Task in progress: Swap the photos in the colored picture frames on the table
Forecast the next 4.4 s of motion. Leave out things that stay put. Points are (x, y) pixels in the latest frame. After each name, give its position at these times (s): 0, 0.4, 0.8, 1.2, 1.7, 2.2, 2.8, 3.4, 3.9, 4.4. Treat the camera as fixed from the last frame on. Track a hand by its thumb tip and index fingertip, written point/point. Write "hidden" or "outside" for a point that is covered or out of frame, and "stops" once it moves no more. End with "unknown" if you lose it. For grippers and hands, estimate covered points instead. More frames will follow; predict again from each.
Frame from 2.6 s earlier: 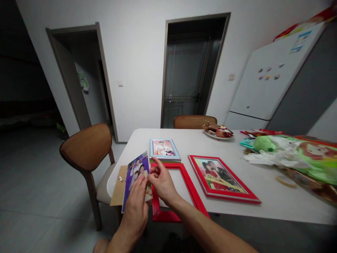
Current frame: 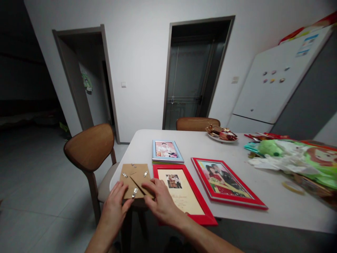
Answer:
red picture frame: (181, 193) (181, 193) (181, 193) (176, 192) (176, 192) (174, 190) (173, 191) (172, 192) (174, 196) (183, 173)
purple wedding photo: (178, 190) hidden hidden hidden hidden hidden hidden hidden hidden (180, 171)
brown frame backing board: (134, 181) (178, 191) (178, 189) (176, 190) (176, 191) (175, 189) (173, 190) (170, 191) (173, 193) (205, 174)
left hand: (130, 197)/(130, 186) (173, 212)/(175, 200) (174, 215)/(176, 205) (175, 227)/(171, 214) (175, 227)/(171, 211) (171, 221)/(168, 206) (170, 224)/(168, 202) (170, 228)/(168, 210) (171, 235)/(172, 212) (180, 195)/(179, 186)
right hand: (148, 197)/(143, 185) (199, 210)/(190, 197) (193, 210)/(185, 198) (186, 196)/(180, 187) (182, 186)/(182, 188) (178, 215)/(172, 210) (165, 190)/(160, 187) (164, 176)/(164, 177) (171, 168)/(171, 171) (184, 184)/(174, 183)

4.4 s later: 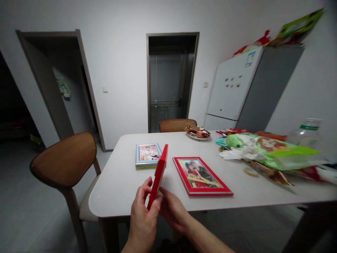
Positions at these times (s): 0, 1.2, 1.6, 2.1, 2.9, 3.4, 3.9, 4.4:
red picture frame: (158, 176) (197, 171) (200, 173) stops
purple wedding photo: (157, 174) (196, 171) (199, 173) stops
light blue picture frame: (148, 153) (148, 153) (149, 153) (142, 173) (150, 196) (151, 197) (150, 197) (147, 196)
pink portrait photo: (148, 153) (148, 153) (149, 152) (143, 172) hidden hidden hidden hidden
left hand: (157, 198)/(156, 189) (176, 189)/(170, 176) (153, 181)/(148, 174) (138, 179)/(137, 175) (161, 228)/(167, 212) (149, 234)/(151, 214) (147, 234)/(149, 218) (146, 232)/(147, 215)
right hand: (162, 186)/(154, 186) (194, 167)/(191, 160) (153, 166)/(151, 161) (145, 192)/(143, 184) (166, 191)/(165, 178) (165, 192)/(162, 183) (160, 188)/(157, 184) (148, 211)/(147, 213)

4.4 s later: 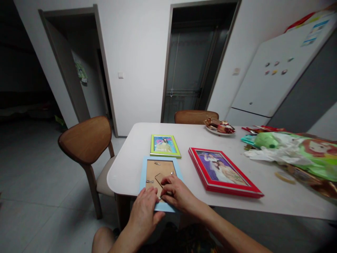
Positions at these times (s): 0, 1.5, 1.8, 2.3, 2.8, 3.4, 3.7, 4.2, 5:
light blue picture frame: (162, 183) (164, 181) (164, 180) (167, 180) (168, 180) (169, 179) (168, 179) (169, 181) (169, 182)
pink portrait photo: hidden hidden hidden (169, 172) (169, 172) (166, 174) (163, 168) (141, 177) (142, 178)
brown frame backing board: (161, 181) (159, 180) (163, 179) (146, 175) (130, 175) (121, 175) stops
left hand: (160, 214)/(161, 199) (161, 212)/(162, 195) (160, 212)/(163, 198) (138, 176)/(134, 169) (122, 176)/(119, 171) (150, 183)/(148, 169) (167, 189)/(174, 172) (129, 187)/(126, 179) (144, 197)/(144, 185)
right hand: (163, 196)/(162, 198) (170, 180)/(170, 175) (167, 189)/(165, 178) (165, 181)/(162, 171) (183, 179)/(181, 165) (182, 172)/(183, 159) (179, 172)/(183, 158) (184, 178)/(182, 169) (163, 180)/(160, 170)

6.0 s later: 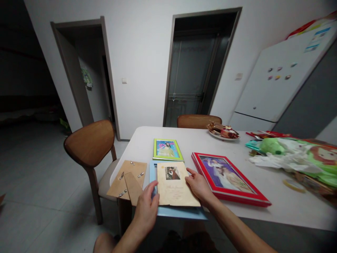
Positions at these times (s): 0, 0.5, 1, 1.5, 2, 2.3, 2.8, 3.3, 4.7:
brown frame backing board: (128, 179) (128, 179) (128, 179) (131, 178) (164, 185) (173, 185) (175, 185) (174, 186) (170, 184)
left hand: (157, 194)/(158, 183) (162, 203)/(165, 195) (147, 204)/(153, 188) (120, 195)/(122, 184) (158, 205)/(160, 191) (163, 203)/(166, 202) (168, 217)/(164, 204) (168, 218)/(164, 202) (168, 218)/(163, 198)
right hand: (185, 178)/(183, 168) (181, 179)/(180, 176) (178, 181)/(176, 179) (133, 198)/(134, 182) (183, 200)/(176, 191) (186, 201)/(178, 192) (183, 181)/(180, 179) (186, 182)/(184, 183) (166, 165)/(168, 167)

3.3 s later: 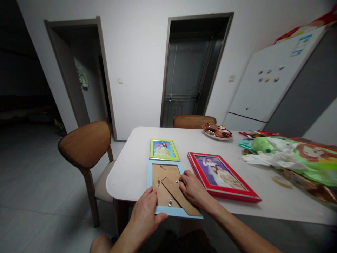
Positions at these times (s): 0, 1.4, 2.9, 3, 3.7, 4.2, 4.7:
light blue picture frame: (170, 188) (168, 186) (169, 187) (168, 186) (167, 185) (177, 169) (222, 162)
left hand: (165, 217)/(161, 202) (164, 217)/(160, 198) (163, 217)/(157, 195) (163, 217)/(158, 198) (164, 219)/(163, 205) (191, 190)/(186, 184) (220, 182)/(210, 165)
right hand: (182, 181)/(180, 183) (163, 165)/(164, 167) (166, 172)/(164, 175) (167, 186)/(163, 188) (177, 203)/(169, 191) (188, 184)/(177, 181) (241, 164)/(236, 157)

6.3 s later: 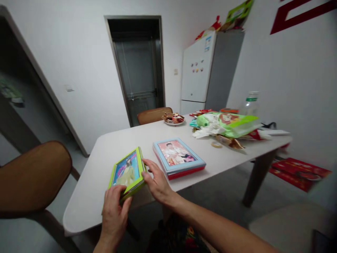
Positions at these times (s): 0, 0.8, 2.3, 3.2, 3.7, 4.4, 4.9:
lime green picture frame: (127, 174) (129, 187) (131, 189) (131, 191) (135, 190) stops
brown frame backing board: hidden (125, 187) (128, 189) (128, 190) (132, 191) stops
left hand: (128, 196)/(127, 190) (114, 216)/(108, 206) (123, 226)/(123, 206) (124, 226)/(124, 205) (128, 230)/(126, 205) (129, 228)/(128, 205) (127, 224)/(124, 201)
right hand: (143, 173)/(140, 161) (139, 220)/(126, 201) (141, 182)/(139, 181) (116, 194)/(119, 195) (125, 176)/(128, 177) (126, 180)/(126, 179) (136, 191)/(133, 187)

